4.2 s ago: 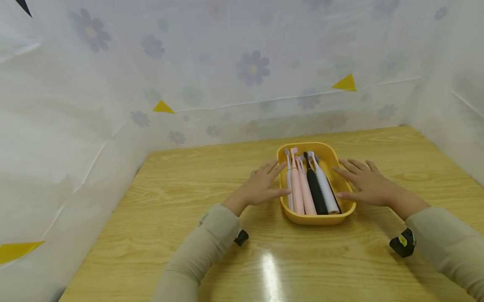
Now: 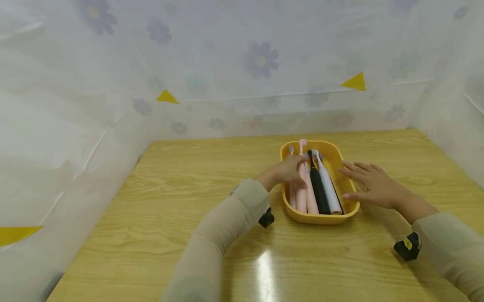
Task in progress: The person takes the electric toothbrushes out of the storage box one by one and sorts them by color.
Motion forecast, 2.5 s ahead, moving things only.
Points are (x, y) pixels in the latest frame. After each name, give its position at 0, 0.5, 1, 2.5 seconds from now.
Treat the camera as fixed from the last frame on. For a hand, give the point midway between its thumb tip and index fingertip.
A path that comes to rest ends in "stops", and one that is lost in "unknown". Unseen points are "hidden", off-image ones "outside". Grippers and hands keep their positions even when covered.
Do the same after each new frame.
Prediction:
pink electric toothbrush: (302, 180) (302, 177) (302, 177) (293, 169)
left hand: (311, 172) (311, 169) (310, 169) (294, 155)

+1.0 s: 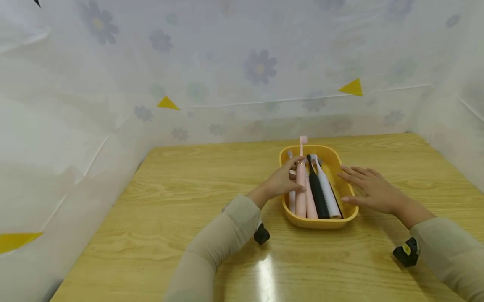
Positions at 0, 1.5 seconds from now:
pink electric toothbrush: (301, 180) (292, 172)
left hand: (308, 172) (293, 159)

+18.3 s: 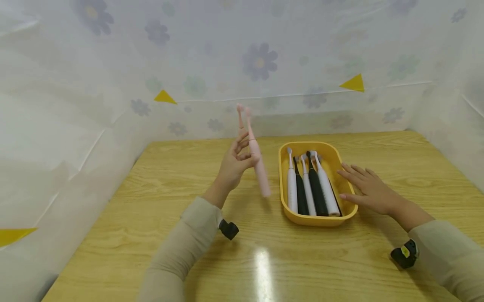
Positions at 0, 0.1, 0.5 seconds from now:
pink electric toothbrush: (257, 158) (253, 157) (242, 153)
left hand: (256, 144) (251, 144) (242, 144)

